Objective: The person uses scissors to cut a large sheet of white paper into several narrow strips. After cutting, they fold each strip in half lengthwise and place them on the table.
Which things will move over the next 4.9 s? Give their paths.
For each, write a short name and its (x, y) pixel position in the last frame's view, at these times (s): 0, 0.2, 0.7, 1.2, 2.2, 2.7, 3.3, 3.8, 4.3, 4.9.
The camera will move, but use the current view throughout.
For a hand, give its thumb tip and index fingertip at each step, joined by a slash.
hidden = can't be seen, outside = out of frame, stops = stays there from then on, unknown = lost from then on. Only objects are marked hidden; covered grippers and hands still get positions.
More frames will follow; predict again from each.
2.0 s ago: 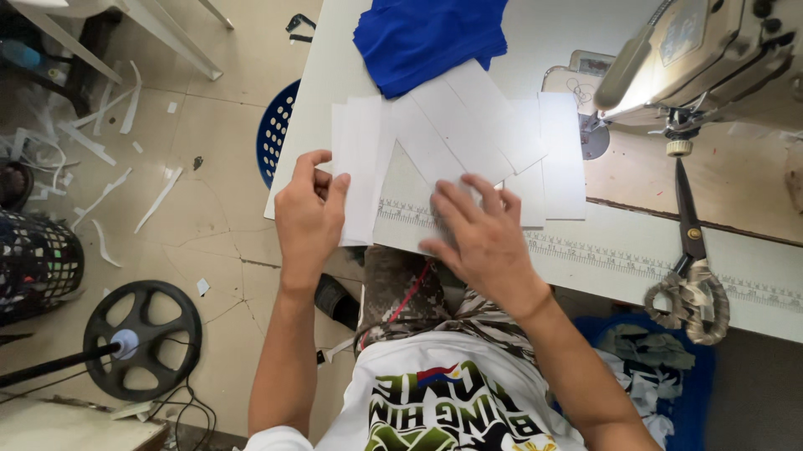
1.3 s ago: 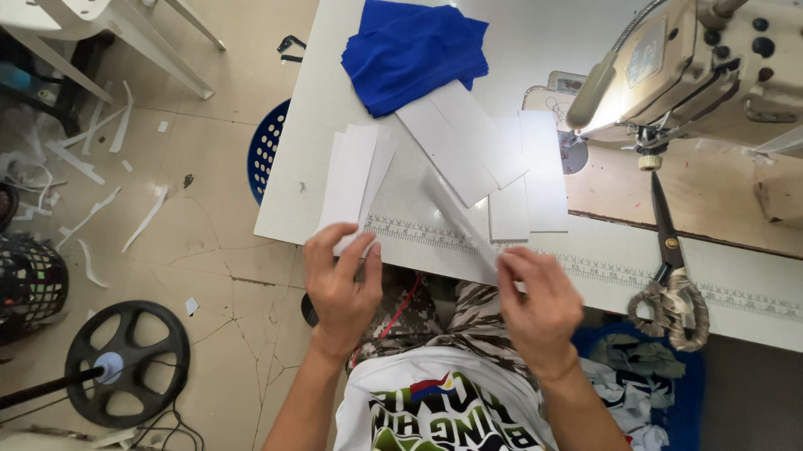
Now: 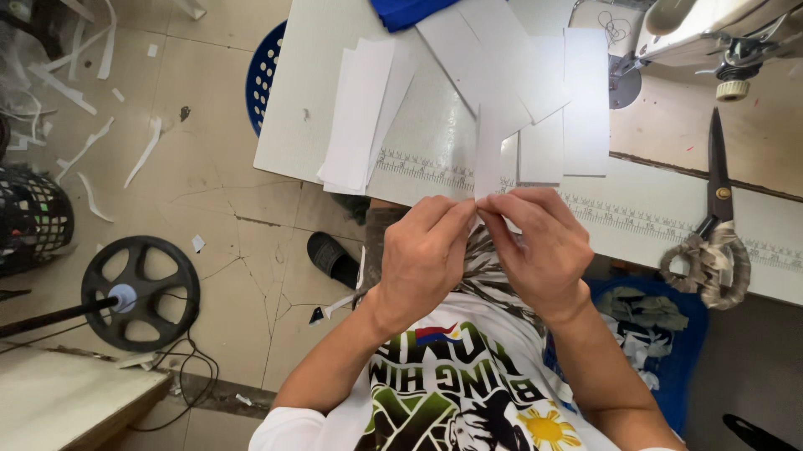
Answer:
white paper strip: (488, 169) (484, 179) (505, 169) (418, 140) (490, 171) (446, 206) (366, 115) stops
white paper strip: (467, 69) (467, 69) (467, 69) (467, 69) (467, 69) (467, 69) (467, 69) (462, 130) (464, 124) (465, 209)
white paper strip: (541, 140) (541, 140) (541, 140) (541, 140) (541, 140) (541, 140) (541, 140) (541, 140) (546, 99) (536, 161)
left hand: (471, 211)/(481, 205) (467, 221)/(478, 219) (459, 196)/(467, 194) (405, 182)/(413, 174) (415, 192)/(415, 204) (417, 207)/(427, 204) (327, 113)/(322, 105) (448, 227)/(450, 218) (462, 214)/(453, 260) (457, 238)/(456, 256)
right hand: (483, 198)/(487, 195) (480, 210)/(493, 232) (507, 196)/(506, 201) (509, 195)/(514, 220) (496, 177)/(493, 196) (454, 221)/(438, 205) (480, 179)/(481, 153) (456, 216)/(477, 180) (485, 181)/(512, 144) (476, 234)/(507, 187)

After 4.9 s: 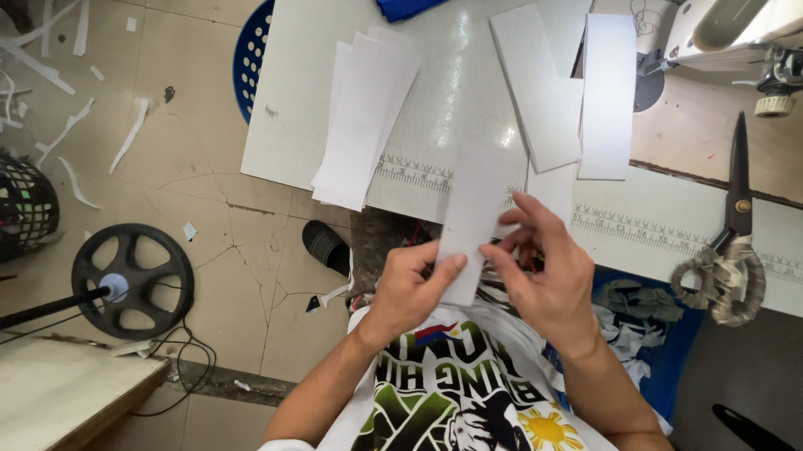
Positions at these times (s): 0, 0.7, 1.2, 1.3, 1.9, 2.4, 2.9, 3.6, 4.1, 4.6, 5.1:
white paper strip: (473, 223) (479, 185) (473, 189) (480, 195) (478, 196) (488, 182) (509, 188) (540, 224) (462, 237) (386, 105) (386, 113)
white paper strip: (534, 88) (534, 88) (534, 88) (534, 88) (534, 88) (534, 88) (534, 88) (534, 88) (534, 88) (534, 88) (552, 88)
white paper strip: (556, 175) (556, 175) (556, 175) (556, 175) (556, 175) (556, 175) (556, 175) (556, 175) (556, 175) (567, 188) (563, 118)
left hand: (464, 253)/(463, 271) (457, 237)/(468, 227) (445, 241)/(458, 230) (435, 236)/(448, 220) (437, 224)/(444, 218) (434, 213)/(436, 212) (447, 223)/(456, 219) (464, 244)/(453, 251) (426, 229)/(462, 222) (361, 126)/(334, 102) (502, 257)/(505, 219)
right hand: (484, 249)/(519, 200) (466, 228)/(490, 204) (459, 229)/(477, 237) (470, 232)/(500, 235) (461, 223)/(459, 227) (470, 238)/(467, 239) (489, 233)/(513, 210) (561, 230)/(545, 248) (492, 261)/(447, 252) (552, 222)/(551, 209) (522, 154)/(564, 103)

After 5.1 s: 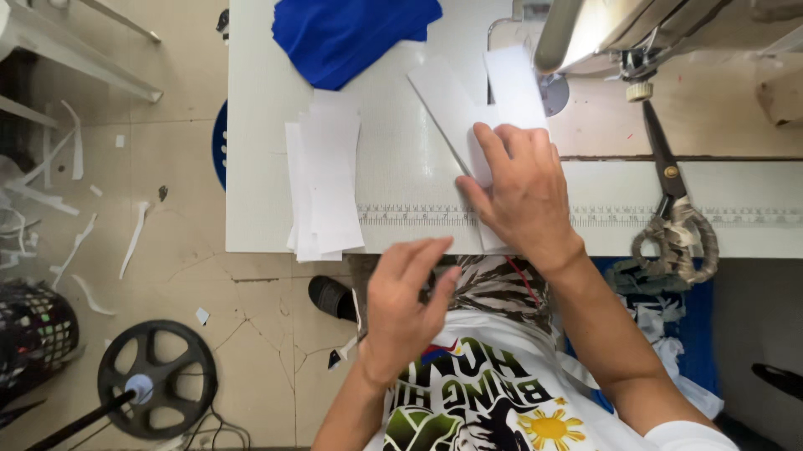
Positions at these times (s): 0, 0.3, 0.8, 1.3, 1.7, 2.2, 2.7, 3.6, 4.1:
white paper strip: (452, 119) (471, 116) (479, 204) (466, 192) (459, 179) (478, 205) (473, 196) (463, 189) (484, 206)
left hand: (458, 268)/(451, 235) (464, 276)/(460, 253) (442, 231)/(448, 236) (426, 222)/(436, 226) (441, 238)/(450, 235) (439, 240)/(447, 238) (434, 237)/(443, 233) (421, 232)/(425, 229) (433, 246)/(433, 251)
right hand: (454, 175)/(476, 125) (481, 170)/(508, 120) (489, 281)/(463, 231) (472, 228)/(480, 221) (453, 229)/(458, 228) (477, 230)/(503, 251) (455, 225)/(456, 223) (450, 225)/(456, 223) (473, 216)/(481, 245)

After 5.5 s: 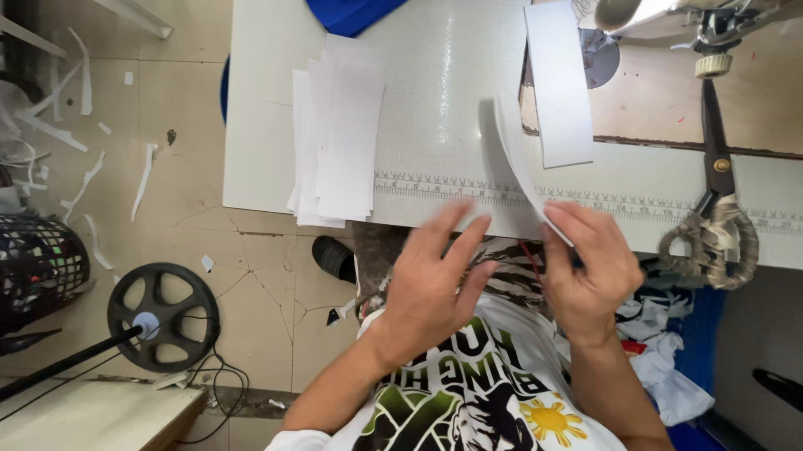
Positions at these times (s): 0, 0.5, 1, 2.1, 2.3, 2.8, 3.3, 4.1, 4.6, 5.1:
white paper strip: (522, 169) (591, 168) (412, 178) (484, 185) (476, 188) (468, 192) (485, 186) (504, 195) (476, 227) (342, 139)
left hand: (491, 262)/(488, 238) (559, 361)/(588, 328) (416, 212)/(426, 221) (457, 233)/(463, 234) (445, 223)/(452, 220) (463, 229)/(467, 228) (442, 218)/(446, 217) (444, 221)/(444, 221) (452, 230)/(466, 216) (314, 141)/(303, 110)
right hand: (540, 226)/(542, 214) (644, 213)/(658, 211) (505, 259)/(496, 253) (467, 226)/(480, 234) (492, 222)/(510, 239) (477, 215)/(477, 220) (494, 230)/(489, 229) (529, 209)/(518, 213) (491, 232)/(468, 223) (549, 168)/(564, 144)

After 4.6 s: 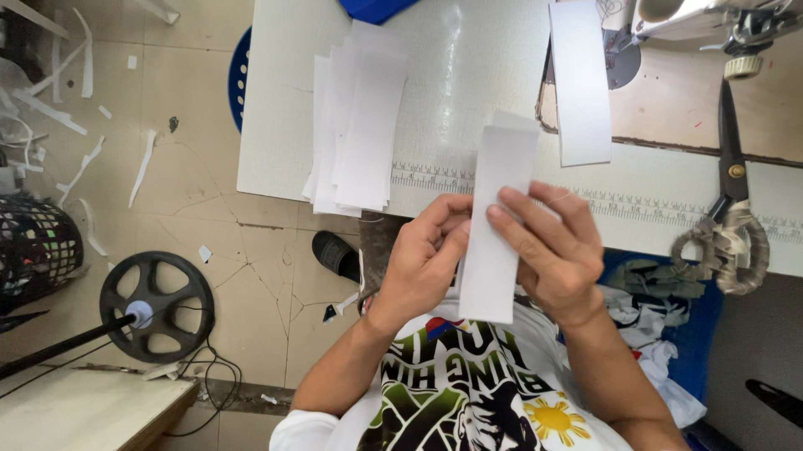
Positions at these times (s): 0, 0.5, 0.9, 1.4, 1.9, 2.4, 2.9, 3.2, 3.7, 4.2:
white paper strip: (497, 219) (367, 124) (361, 115) stops
white paper strip: (581, 83) (581, 83) (555, 164) (652, 259) (582, 276) (592, 224) (598, 182) (590, 199) (585, 199) (557, 215)
left hand: (473, 222)/(487, 208) (341, 124)/(330, 93) (455, 211)/(456, 188) (504, 276)/(500, 277) (556, 264)/(558, 262) (549, 227)/(551, 231) (553, 221)/(561, 217) (541, 221)/(550, 220) (534, 213)/(540, 211) (514, 215)/(522, 212)
right hand: (514, 224)/(491, 214) (571, 164)/(587, 142) (509, 260)/(558, 205) (722, 264)/(744, 256) (587, 241)/(607, 216) (621, 200)/(704, 182) (578, 214)/(595, 201) (569, 215)/(601, 222) (559, 212)/(587, 241) (576, 237)/(600, 266)

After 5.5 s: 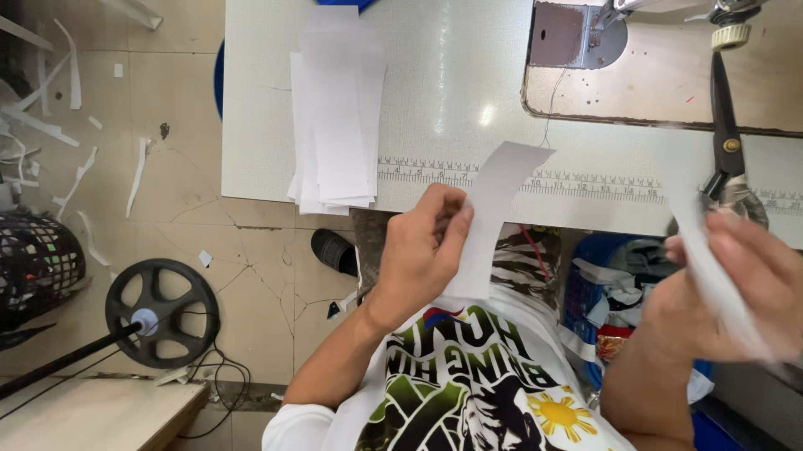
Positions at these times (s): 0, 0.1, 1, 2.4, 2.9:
white paper strip: (493, 210) (511, 226) (324, 115) hidden hidden
stack of white paper strips: (336, 118) (336, 118) (336, 118) (397, 150) (417, 77)
left hand: (468, 210)/(467, 215) (483, 223)/(487, 206) (304, 112)/(273, 79) (388, 176)/(368, 143) (356, 107)/(363, 74)
right hand: (737, 224)/(742, 218) (611, 311)/(642, 276) (444, 208)/(451, 150) (391, 269)/(392, 216) (598, 256)/(610, 240)

